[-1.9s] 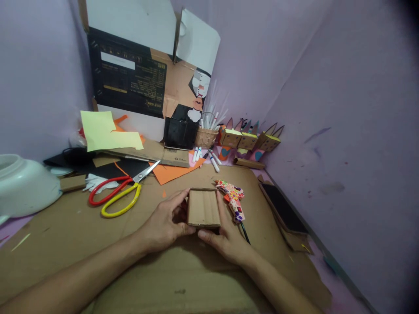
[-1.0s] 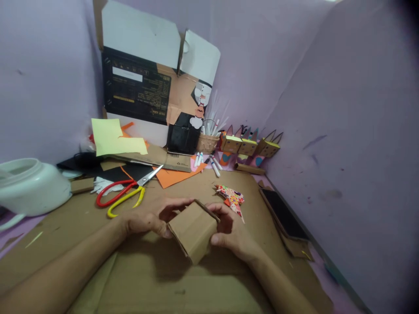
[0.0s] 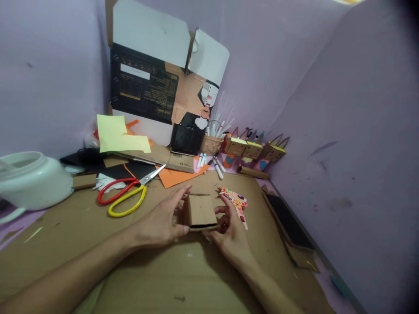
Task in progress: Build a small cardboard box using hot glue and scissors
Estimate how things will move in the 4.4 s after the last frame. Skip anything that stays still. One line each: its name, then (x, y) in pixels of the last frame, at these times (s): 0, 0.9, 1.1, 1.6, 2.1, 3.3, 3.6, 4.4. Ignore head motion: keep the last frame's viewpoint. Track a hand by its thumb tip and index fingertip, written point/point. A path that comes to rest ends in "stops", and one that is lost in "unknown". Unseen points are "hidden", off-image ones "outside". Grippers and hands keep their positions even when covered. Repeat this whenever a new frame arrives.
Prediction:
left hand: (190, 228)/(191, 185) (197, 234)/(199, 190) (199, 233)/(201, 190) (200, 235)/(205, 190) (201, 232)/(198, 190) (198, 195)/(199, 198) (190, 189)/(195, 198) (174, 223)/(193, 199)
right hand: (204, 229)/(219, 196) (198, 239)/(218, 189) (198, 237)/(217, 189) (199, 237)/(216, 189) (200, 236)/(218, 191) (213, 203)/(214, 203) (211, 198)/(211, 201) (236, 213)/(243, 223)

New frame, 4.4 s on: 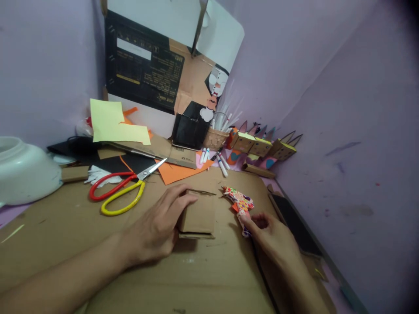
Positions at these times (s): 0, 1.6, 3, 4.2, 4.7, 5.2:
small brown cardboard box: (197, 215) (195, 226) (195, 226) (194, 226) (193, 228) (194, 224)
floral-patterned hot glue gun: (240, 202) (250, 279) (237, 268) hidden (267, 233) (237, 199)
left hand: (175, 225)/(198, 199) (188, 236)/(188, 218) (189, 233)/(189, 212) (188, 237)/(189, 214) (188, 230)/(188, 207) (187, 215)/(185, 199)
right hand: (242, 214)/(249, 224) (251, 313)/(244, 290) (232, 292)/(229, 271) unknown

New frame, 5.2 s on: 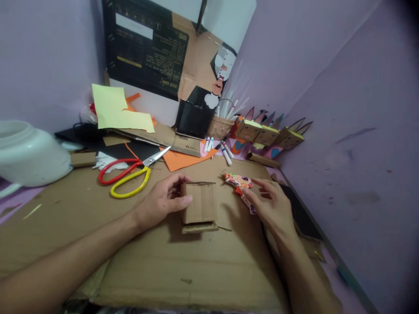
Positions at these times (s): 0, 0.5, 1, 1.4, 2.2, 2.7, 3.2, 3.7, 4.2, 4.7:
small brown cardboard box: (199, 207) (205, 212) (204, 207) (204, 206) (205, 212) (205, 212) (205, 210) (207, 206) (207, 202) (198, 189)
left hand: (193, 198)/(190, 184) (200, 201)/(198, 189) (200, 198)/(198, 187) (186, 238)/(200, 188) (186, 236)/(199, 199) (189, 236)/(199, 199) (192, 230)/(200, 193) (196, 224)/(200, 189) (197, 222)/(194, 177) (191, 188)/(192, 171)
right hand: (242, 190)/(249, 179) (207, 245)/(222, 182) (209, 235)/(217, 185) (211, 235)/(217, 188) (214, 240)/(221, 190) (210, 243)/(222, 192) (210, 241)/(225, 192) (208, 230)/(223, 185) (207, 224)/(222, 181) (239, 225)/(236, 177)

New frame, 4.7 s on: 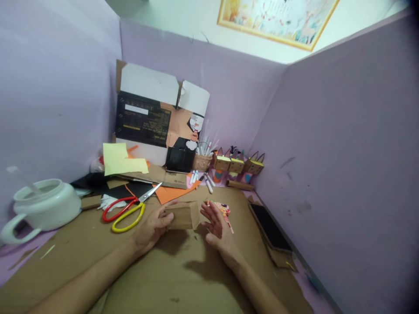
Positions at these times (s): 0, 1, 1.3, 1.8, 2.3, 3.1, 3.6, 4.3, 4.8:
small brown cardboard box: (182, 215) (200, 219) (201, 220) (198, 223) (193, 220) (188, 225) stops
left hand: (175, 215)/(178, 202) (199, 241)/(187, 202) (193, 230)/(191, 204) (192, 225)/(191, 204) (188, 222)/(177, 215) (186, 227)/(184, 198) (185, 223)/(183, 202) (187, 229)/(186, 203) (188, 229)/(187, 202)
right hand: (209, 239)/(210, 203) (202, 232)/(205, 205) (202, 237)/(203, 207) (200, 241)/(204, 207) (202, 228)/(209, 213) (197, 232)/(200, 238) (206, 235)/(207, 237) (202, 234)/(204, 241) (202, 236)/(203, 243)

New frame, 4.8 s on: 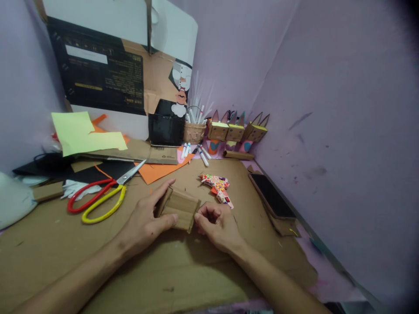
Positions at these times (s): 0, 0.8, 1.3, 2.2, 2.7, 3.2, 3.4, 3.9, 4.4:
small brown cardboard box: (179, 209) (178, 215) (180, 230) (187, 211) (187, 212) (186, 213) (185, 214) (171, 193) (166, 189)
left hand: (177, 213)/(174, 180) (175, 215)/(178, 184) (170, 226)/(184, 190) (187, 227)/(182, 191) (184, 226)/(182, 192) (182, 227)/(181, 190) (180, 229)/(176, 187) (154, 185)/(167, 184) (153, 182)/(170, 189)
right hand: (196, 216)/(198, 224) (199, 224)/(195, 231) (191, 269)/(189, 188) (187, 226)/(192, 192) (189, 227)/(193, 192) (194, 228)/(192, 191) (196, 232)/(194, 185) (217, 191)/(205, 167) (158, 225)/(177, 167)

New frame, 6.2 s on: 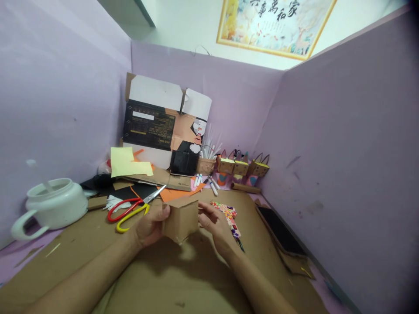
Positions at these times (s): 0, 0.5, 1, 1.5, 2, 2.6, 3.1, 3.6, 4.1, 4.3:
small brown cardboard box: (181, 220) (191, 227) (194, 216) (192, 217) (192, 212) (176, 234) (175, 234) (179, 224) (188, 217) (190, 216)
left hand: (174, 209)/(190, 200) (186, 204)/(198, 211) (196, 236)/(191, 201) (196, 237)/(195, 206) (190, 229)/(193, 199) (172, 196)/(186, 207) (172, 196)/(185, 208) (174, 199)/(191, 209) (168, 194)/(178, 197) (185, 240)/(180, 191)
right hand: (195, 221)/(192, 201) (201, 238)/(189, 206) (189, 226)/(197, 200) (184, 237)/(193, 204) (187, 231)/(197, 200) (183, 241)/(178, 218) (182, 243)/(176, 216) (177, 259)/(190, 199) (186, 238)/(196, 199) (189, 239)/(197, 199)

